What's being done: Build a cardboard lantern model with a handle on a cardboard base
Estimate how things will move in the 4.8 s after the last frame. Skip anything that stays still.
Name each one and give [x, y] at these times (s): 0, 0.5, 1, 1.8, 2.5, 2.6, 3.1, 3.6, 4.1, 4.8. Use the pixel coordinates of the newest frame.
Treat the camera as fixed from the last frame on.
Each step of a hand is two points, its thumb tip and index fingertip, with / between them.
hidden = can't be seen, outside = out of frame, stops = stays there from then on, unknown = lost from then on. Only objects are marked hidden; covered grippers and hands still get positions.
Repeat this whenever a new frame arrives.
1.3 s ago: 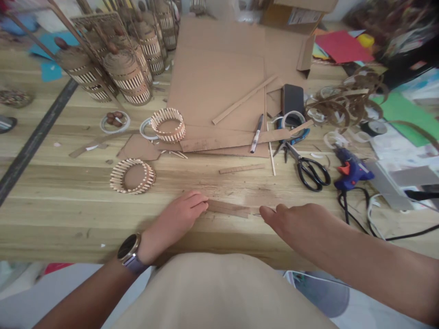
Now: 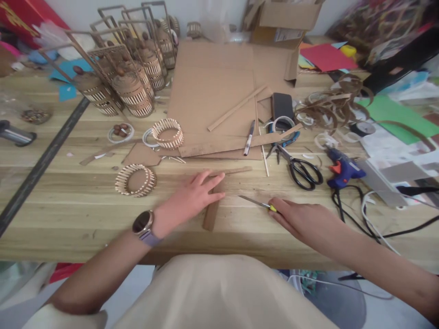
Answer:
short brown cardboard strip: [213, 207] hidden hidden [221, 208] stops
yellow and black utility knife: [274, 208] [271, 209] [270, 213] [243, 209] [236, 208] [235, 208] [253, 212] [261, 213] [270, 216] [260, 212]
right hand: [274, 211]/[278, 216] [270, 212]/[274, 217] [268, 215]/[271, 220] [248, 211]/[249, 212] [257, 212]/[244, 211] [261, 212]/[245, 211] [282, 218]/[261, 215] [295, 222]/[269, 218] [298, 221]/[278, 220] [265, 215]/[270, 217]

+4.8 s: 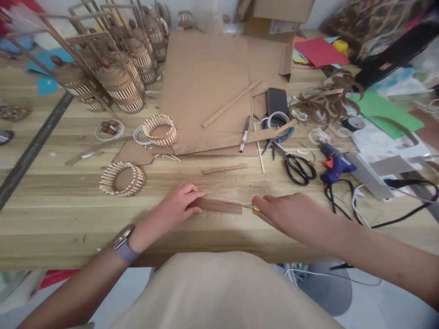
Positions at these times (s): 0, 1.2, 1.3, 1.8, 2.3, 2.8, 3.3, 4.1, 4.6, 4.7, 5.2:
yellow and black utility knife: [257, 208] [228, 203] [229, 204] [251, 207] [274, 211] [248, 205] [222, 203] [259, 205] [258, 196] [248, 197] [243, 204]
left hand: [200, 205]/[207, 197] [200, 204]/[206, 200] [200, 204]/[206, 200] [204, 205]/[204, 203] [204, 205]/[204, 203] [198, 207]/[201, 197] [195, 206]/[200, 201] [196, 204]/[198, 204] [198, 204]/[201, 202] [198, 203]/[199, 206] [202, 213]/[202, 212]
right hand: [262, 212]/[267, 213] [250, 204]/[237, 206] [251, 203]/[237, 205] [267, 207]/[250, 207] [300, 212]/[282, 213] [253, 206]/[256, 208] [240, 202]/[230, 204] [277, 205]/[267, 209] [257, 204]/[255, 197] [246, 207]/[245, 202] [241, 210]/[241, 213]

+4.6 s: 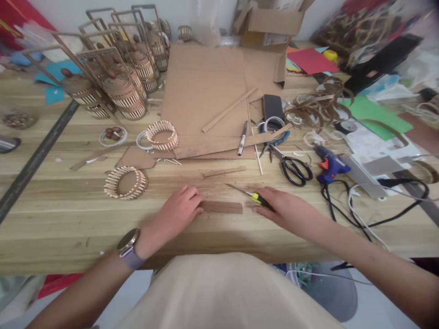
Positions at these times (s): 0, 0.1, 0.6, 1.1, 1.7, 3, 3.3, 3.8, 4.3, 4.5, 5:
short brown cardboard strip: [219, 207] [221, 208] [219, 208] [218, 208] [204, 192] [214, 203] [215, 204] [217, 205] [216, 205] [217, 205] [210, 204]
yellow and black utility knife: [257, 197] [247, 198] [242, 205] [244, 197] [245, 217] [227, 203] [244, 204] [268, 210] [271, 210] [283, 205] [226, 205]
left hand: [199, 206]/[202, 204] [199, 205]/[200, 208] [203, 214]/[203, 214] [198, 205]/[203, 204] [209, 197]/[210, 204] [199, 204]/[204, 201] [198, 205]/[203, 203] [199, 205]/[204, 202] [200, 205]/[204, 202] [200, 205]/[204, 200] [195, 206]/[199, 200]
right hand: [256, 204]/[254, 198] [246, 208]/[244, 203] [240, 211]/[241, 214] [243, 206]/[244, 210] [225, 212]/[231, 214] [248, 206]/[236, 208] [272, 207]/[253, 209] [290, 208]/[276, 212] [277, 208]/[271, 205] [278, 205]/[279, 204] [228, 205]/[230, 204]

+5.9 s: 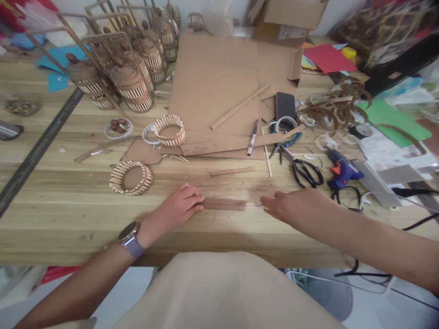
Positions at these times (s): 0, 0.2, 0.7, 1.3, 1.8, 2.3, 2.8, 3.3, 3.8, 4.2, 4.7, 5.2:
yellow and black utility knife: [287, 205] [300, 205] [246, 202] [244, 195] [267, 203] [269, 205] [267, 207] [266, 211] [263, 215] [260, 213] [257, 213] [257, 193]
left hand: [204, 205]/[205, 201] [203, 204]/[204, 201] [206, 210]/[205, 214] [205, 207]/[207, 209] [209, 210]/[207, 209] [204, 208]/[208, 199] [203, 207]/[206, 197] [188, 207]/[213, 200] [187, 207]/[211, 199] [191, 212]/[213, 204] [196, 213]/[213, 204] [209, 224]/[222, 203]

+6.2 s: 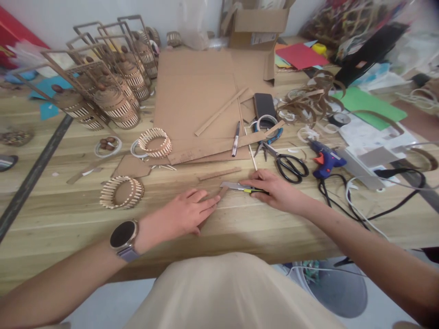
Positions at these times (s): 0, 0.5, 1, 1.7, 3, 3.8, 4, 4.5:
short brown cardboard strip: [213, 203] [218, 209] [218, 212] [217, 211] [187, 240] [183, 213] [187, 211] [199, 210]
yellow and black utility knife: [248, 189] [254, 193] [263, 200] [264, 199] [277, 198] [273, 199] [272, 199] [235, 204]
left hand: [197, 229]/[215, 208] [202, 219]/[210, 214] [202, 222]/[208, 218] [202, 221]/[208, 218] [192, 198]/[189, 195] [191, 216]/[201, 210] [185, 218]/[189, 213] [187, 217]/[188, 219]
right hand: [251, 193]/[239, 184] [258, 196]/[244, 186] [260, 204]/[246, 206] [250, 206]/[241, 209] [278, 199]/[271, 199] unknown

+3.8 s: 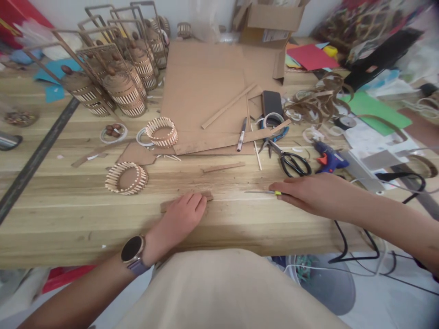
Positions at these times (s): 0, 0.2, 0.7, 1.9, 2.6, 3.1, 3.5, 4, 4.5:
short brown cardboard strip: [187, 201] [191, 200] [202, 200] [199, 205] [210, 200] stops
yellow and black utility knife: [276, 193] [275, 193] [238, 196] [259, 193] [251, 194] [264, 196] [280, 197] [254, 197] [264, 196]
left hand: [195, 204]/[205, 200] [189, 206]/[192, 202] [191, 206]/[192, 208] [185, 195]/[192, 195] [198, 206]/[202, 202] [189, 207]/[202, 205] stops

